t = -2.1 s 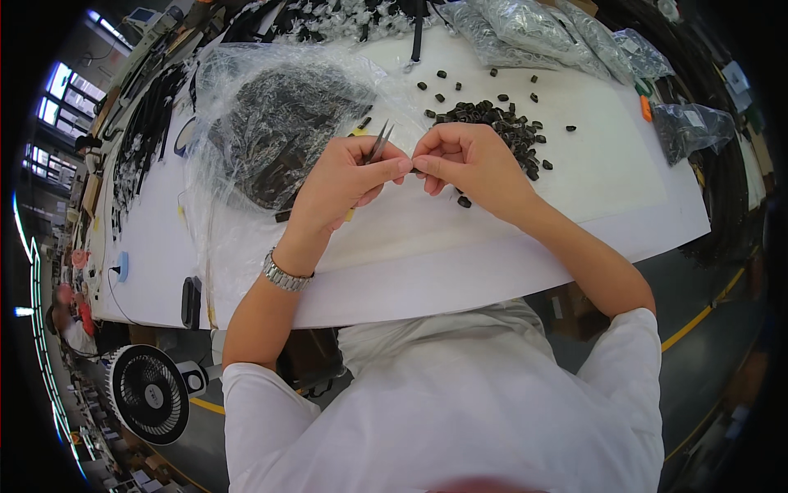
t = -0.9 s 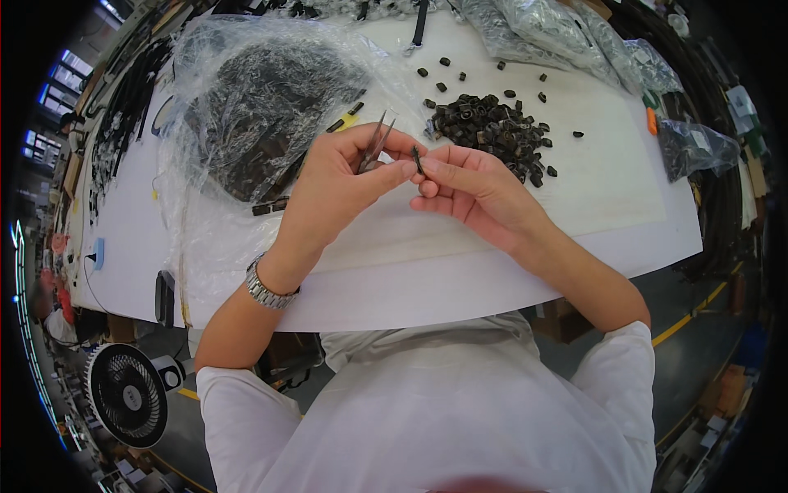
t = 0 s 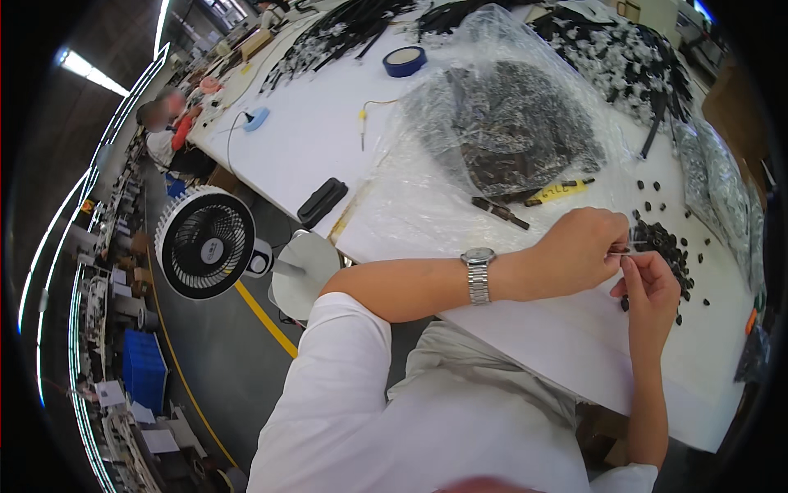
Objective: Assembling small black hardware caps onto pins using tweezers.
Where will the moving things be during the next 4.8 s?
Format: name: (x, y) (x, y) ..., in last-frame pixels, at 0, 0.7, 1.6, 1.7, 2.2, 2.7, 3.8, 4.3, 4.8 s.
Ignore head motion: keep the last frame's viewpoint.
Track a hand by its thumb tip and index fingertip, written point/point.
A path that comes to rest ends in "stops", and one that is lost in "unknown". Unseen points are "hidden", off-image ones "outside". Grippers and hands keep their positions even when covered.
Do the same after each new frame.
metal tweezers: (619, 254) (601, 253) (590, 219) (591, 225) (593, 230) (593, 217) (590, 257) (593, 221) (615, 233)
small black loop cap: (627, 250) (607, 238) (611, 266) (608, 273) (614, 258) (626, 264) (610, 255) (620, 247) (636, 245)
left hand: (614, 253)/(607, 246) (598, 245)/(605, 235) (608, 263)/(606, 258) (606, 272)/(603, 264) (610, 263)/(605, 256) (622, 263)/(623, 265) (598, 255)/(601, 251) (604, 244)/(604, 241) (607, 242)/(611, 241)
right hand: (625, 259)/(620, 264) (619, 238)/(607, 235) (621, 266)/(614, 266) (614, 274)/(611, 274) (612, 267)/(621, 263) (634, 263)/(639, 257) (613, 265)/(617, 249) (623, 257)/(622, 251) (635, 254)/(643, 247)

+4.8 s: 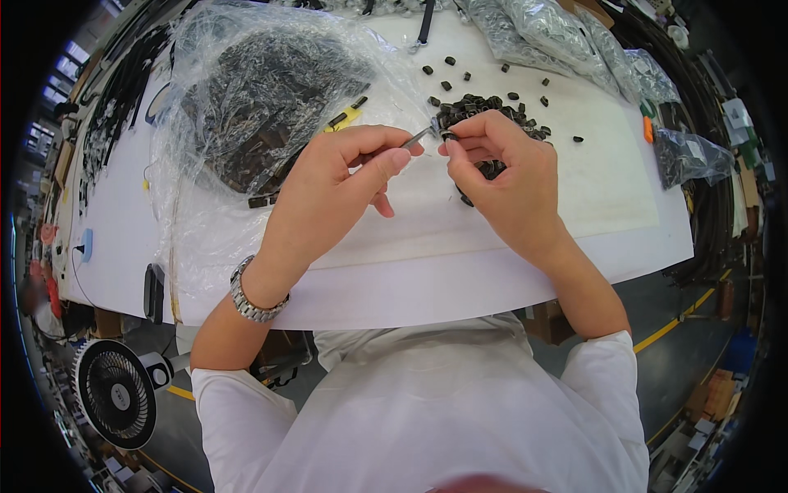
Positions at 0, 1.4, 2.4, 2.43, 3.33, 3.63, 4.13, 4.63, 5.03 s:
metal tweezers: (412, 141) (420, 152) (426, 142) (425, 142) (409, 194) (418, 195) (420, 188) (421, 177) (426, 166)
small black loop cap: (449, 137) (433, 147) (434, 144) (434, 144) (424, 192) (434, 197) (433, 185) (434, 170) (435, 159)
left hand: (405, 157)/(415, 150) (414, 176)/(414, 158) (417, 171)/(416, 155) (417, 171)/(416, 156) (394, 199)/(391, 207) (412, 201)/(409, 216) (417, 190)/(410, 212) (410, 173)/(411, 212) (417, 161)/(424, 198)
right hand: (453, 147)/(460, 134) (431, 161)/(440, 140) (436, 155)/(435, 118) (435, 156)/(434, 118) (436, 195)/(401, 166) (443, 212)/(402, 173) (445, 176)/(434, 174) (451, 171)/(422, 173) (446, 170)/(432, 154)

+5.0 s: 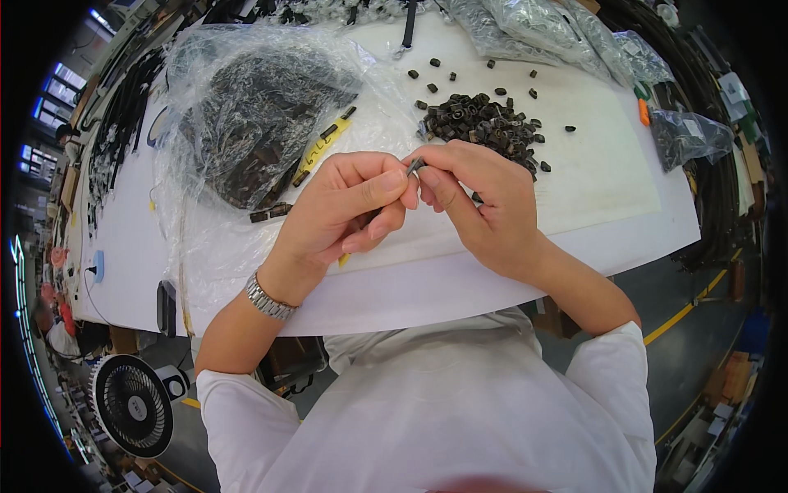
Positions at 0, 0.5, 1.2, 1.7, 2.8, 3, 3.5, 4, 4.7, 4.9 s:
metal tweezers: (408, 173) (415, 178) (402, 190) (388, 177) (349, 123) (345, 103) (369, 133) (373, 149) (374, 154) (379, 157)
small black loop cap: (417, 164) (427, 173) (444, 168) (422, 181) hidden hidden hidden hidden hidden hidden
small black loop cap: (348, 112) (348, 112) (348, 112) (348, 112) hidden hidden (405, 148) (415, 167) stops
left hand: (397, 168)/(408, 203) (410, 186)/(406, 182) (416, 205)/(410, 188) (407, 184)/(405, 178) (362, 129)/(358, 128) (344, 111)/(340, 108) (385, 142)/(386, 140) (411, 164)/(411, 153) (409, 169)/(407, 159) (412, 170)/(408, 162)
right hand: (429, 174)/(414, 159) (439, 185)/(432, 184) (457, 171)/(437, 169) (435, 188)/(423, 180) (484, 121)/(470, 112) (503, 112)/(492, 93) (429, 145)/(423, 147) (427, 163)/(420, 171) stops

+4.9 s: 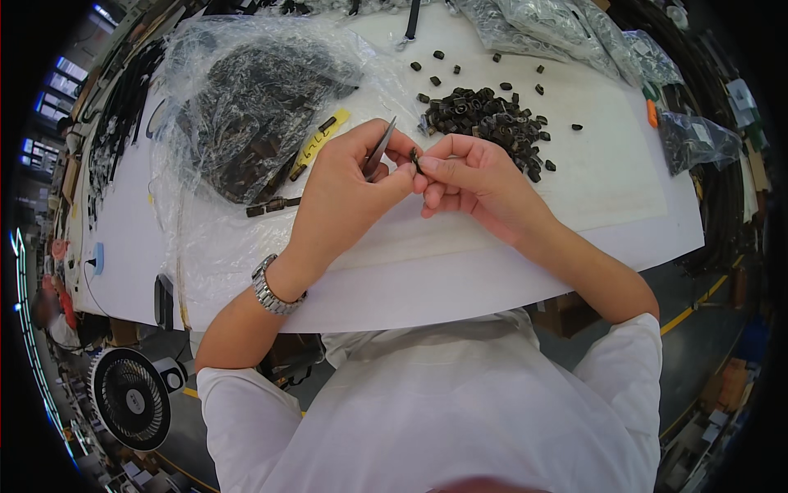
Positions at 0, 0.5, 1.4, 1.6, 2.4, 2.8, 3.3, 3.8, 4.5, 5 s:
metal tweezers: (378, 150) (373, 147) (385, 142) (382, 151) (396, 169) (415, 187) (358, 149) (366, 155) (338, 137) (341, 138)
small black loop cap: (416, 161) (411, 151) (405, 152) (409, 149) (403, 155) (403, 162) (405, 166) (408, 183) (401, 147) (392, 148)
left hand: (412, 165)/(409, 156) (405, 160)/(399, 161) (402, 159)/(387, 161) (401, 159)/(396, 153) (400, 161)/(397, 155) (398, 165)/(397, 158) (398, 159)/(401, 156) (414, 190)/(398, 185) (396, 142)/(410, 141) (395, 153)/(390, 139)
right hand: (429, 156)/(424, 165) (425, 156)/(428, 160) (417, 159)/(417, 156) (423, 149)/(419, 149) (427, 146)/(411, 154) (418, 151)/(406, 160) (423, 160)/(415, 162) (423, 185)/(424, 183) (423, 144)/(426, 136) (414, 155)/(410, 140)

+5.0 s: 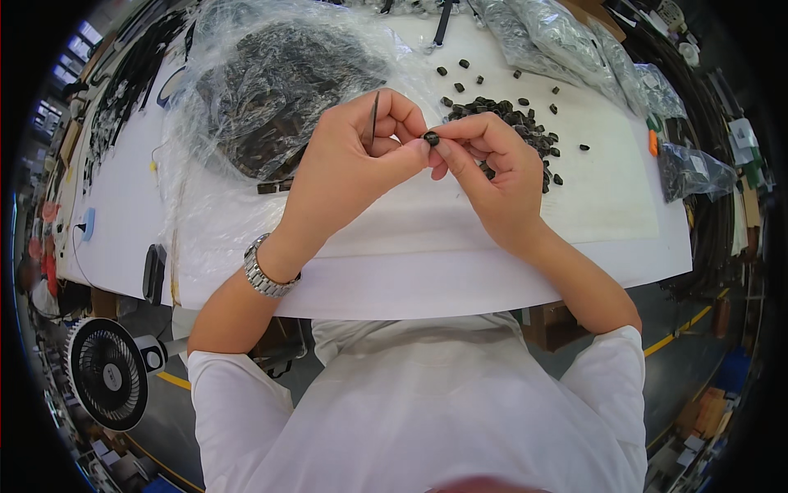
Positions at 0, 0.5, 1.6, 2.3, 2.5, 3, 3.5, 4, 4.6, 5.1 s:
metal tweezers: (372, 124) (385, 144) (422, 145) (436, 136) (438, 141) (439, 140) (438, 144) (432, 153) (424, 164) (430, 159)
small black loop cap: (431, 138) (429, 149) (459, 128) (459, 129) (459, 132) (447, 139) (442, 147) (436, 143) (435, 162) (442, 154)
left hand: (423, 147)/(419, 133) (416, 150)/(417, 139) (428, 166)/(435, 152) (424, 152)/(435, 137) (426, 154)/(444, 151) (425, 168)/(440, 115) (411, 181)/(424, 132) (408, 176)/(418, 138) (404, 167)/(410, 174) (425, 158)/(416, 198)
right hand: (440, 151)/(438, 136) (435, 159)/(430, 154) (463, 136)/(463, 132) (460, 138)/(465, 135) (459, 140)/(467, 135) (449, 149)/(461, 142) (444, 156)/(452, 145) (441, 155)/(444, 126) (451, 168)/(428, 151) (454, 163)/(432, 151)

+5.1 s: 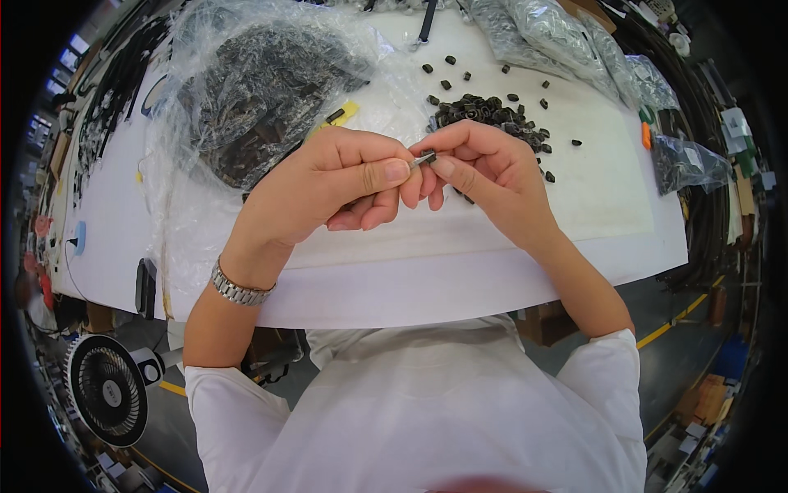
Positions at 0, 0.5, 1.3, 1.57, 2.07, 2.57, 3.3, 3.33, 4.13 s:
metal tweezers: (416, 163) (421, 169) (335, 118) (338, 118) (405, 186) (360, 134) (370, 141) (370, 143) (399, 169)
small black loop cap: (335, 116) (335, 116) (358, 121) (365, 122) (420, 163) (419, 153) stops
left hand: (410, 162)/(403, 204) (416, 170)/(406, 203) (327, 121)/(324, 114) (350, 126)/(347, 123) (398, 162)/(413, 149) (416, 158)/(416, 135) (413, 162)/(415, 148) (413, 163)/(415, 149) (407, 161)/(399, 159)
right hand: (441, 165)/(418, 154) (448, 173)/(451, 176) (423, 195)/(411, 180) (425, 166)/(415, 151) (431, 155)/(422, 161) (436, 158)/(426, 156) (436, 162)/(427, 163) (435, 164)/(426, 165) (423, 168)/(428, 169)

